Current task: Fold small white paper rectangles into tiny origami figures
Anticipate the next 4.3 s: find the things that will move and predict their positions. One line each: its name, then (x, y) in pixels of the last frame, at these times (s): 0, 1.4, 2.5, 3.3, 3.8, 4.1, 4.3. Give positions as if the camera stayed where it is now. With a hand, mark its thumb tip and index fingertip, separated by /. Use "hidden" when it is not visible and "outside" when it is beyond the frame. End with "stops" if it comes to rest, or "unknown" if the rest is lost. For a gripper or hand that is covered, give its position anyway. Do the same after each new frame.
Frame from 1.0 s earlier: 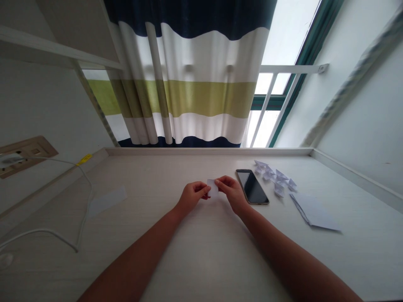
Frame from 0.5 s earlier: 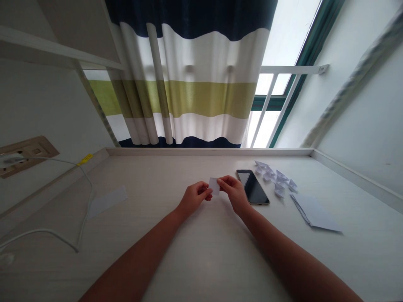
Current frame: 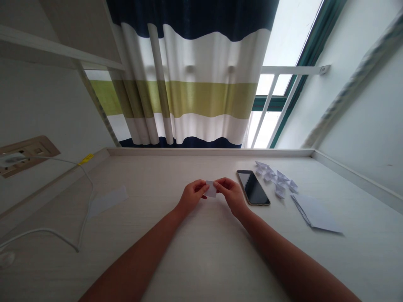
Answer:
small white folded paper: (211, 189) (205, 190) (209, 191) (206, 198) stops
left hand: (210, 186)/(210, 187) (206, 181)/(205, 182) (209, 187)/(208, 187) (205, 189)/(204, 193) (204, 188)/(203, 194) (204, 187)/(203, 193) (205, 188)/(205, 192)
right hand: (214, 184)/(215, 185) (209, 192)/(207, 183) (214, 188)/(211, 187) (208, 191)/(209, 193) (210, 190)/(209, 190) stops

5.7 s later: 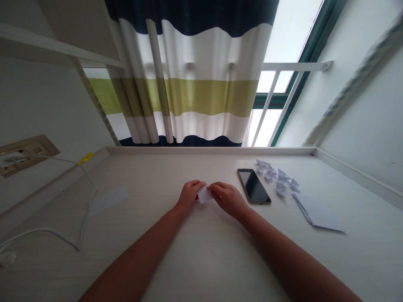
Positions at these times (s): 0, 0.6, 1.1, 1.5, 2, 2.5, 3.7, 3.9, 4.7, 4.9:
small white folded paper: (204, 194) (205, 193) (205, 193) (207, 186) (209, 190) (208, 188) (212, 192) stops
left hand: (207, 183)/(206, 188) (207, 182)/(206, 187) (207, 182)/(205, 187) (214, 190)/(210, 185) (213, 193)/(212, 189) (212, 190)/(210, 187) (210, 186)/(208, 182) (212, 187)/(210, 188) stops
right hand: (212, 192)/(206, 190) (209, 190)/(209, 188) (208, 190)/(211, 188) (211, 187)/(215, 183) (213, 185)/(212, 187) stops

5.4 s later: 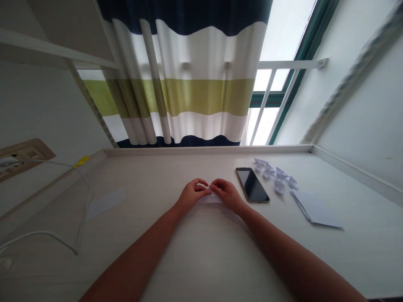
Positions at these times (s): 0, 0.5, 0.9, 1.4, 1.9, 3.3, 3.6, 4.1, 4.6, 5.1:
small white folded paper: (212, 195) (211, 196) (211, 197) (210, 195) (211, 193) (205, 191) stops
left hand: (212, 191)/(207, 188) (213, 191)/(206, 188) (213, 191)/(206, 188) (213, 190)/(209, 196) (212, 189)/(210, 194) (208, 185)/(205, 189) stops
right hand: (210, 186)/(212, 190) (210, 186)/(211, 190) (209, 188)/(209, 192) (210, 186)/(211, 191) (213, 183)/(214, 187) (207, 194)/(208, 185) (208, 193)/(206, 187) (209, 193)/(206, 186) (209, 195)/(207, 187) (208, 196)/(206, 187)

